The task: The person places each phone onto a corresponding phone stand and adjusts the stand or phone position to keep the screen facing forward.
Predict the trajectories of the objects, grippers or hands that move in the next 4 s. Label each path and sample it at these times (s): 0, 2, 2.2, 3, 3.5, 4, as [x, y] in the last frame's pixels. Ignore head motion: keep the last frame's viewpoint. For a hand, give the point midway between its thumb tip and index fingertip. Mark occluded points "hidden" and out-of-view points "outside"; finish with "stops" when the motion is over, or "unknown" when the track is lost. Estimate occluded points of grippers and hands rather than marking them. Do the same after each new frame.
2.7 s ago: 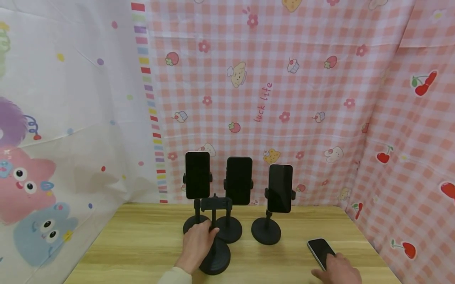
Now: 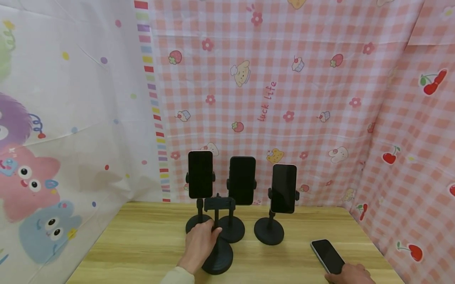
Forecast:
phone in light blue case: hidden hidden [332, 263] [330, 264] [325, 265] [317, 266]

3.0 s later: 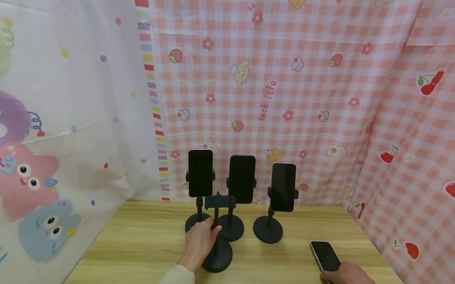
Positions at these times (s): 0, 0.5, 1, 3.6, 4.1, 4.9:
phone in light blue case: [328, 262] [324, 263] [315, 263] [282, 249] [280, 245] [275, 235]
right hand: [324, 271] [319, 271] [311, 271] [282, 262] [278, 257] [273, 246]

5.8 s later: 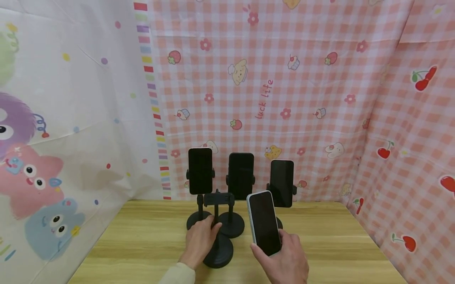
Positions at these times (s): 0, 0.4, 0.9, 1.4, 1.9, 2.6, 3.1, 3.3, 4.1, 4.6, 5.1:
phone in light blue case: [264, 223] [264, 224] [263, 221] [257, 216] [250, 211] [243, 208] [230, 205] [226, 205] [222, 203] [223, 200] [224, 200]
left hand: [218, 221] [219, 220] [219, 221] [216, 223] [207, 215] [204, 191] [210, 194] [211, 195] [213, 201] stops
right hand: [263, 234] [263, 234] [262, 232] [256, 226] [249, 221] [242, 219] [231, 216] [226, 215] [222, 213] [223, 210] [224, 208]

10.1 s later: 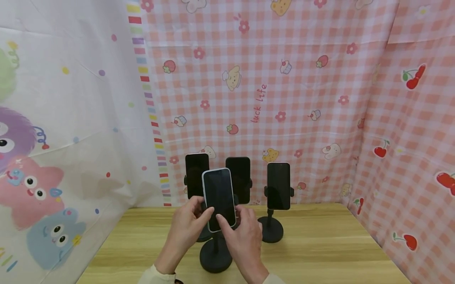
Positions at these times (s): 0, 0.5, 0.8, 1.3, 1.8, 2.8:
left hand: [211, 203] [211, 203] [211, 204] [208, 204] [206, 203] [201, 201]
right hand: [224, 209] [232, 193] [229, 193] [227, 197] [225, 199] [222, 201]

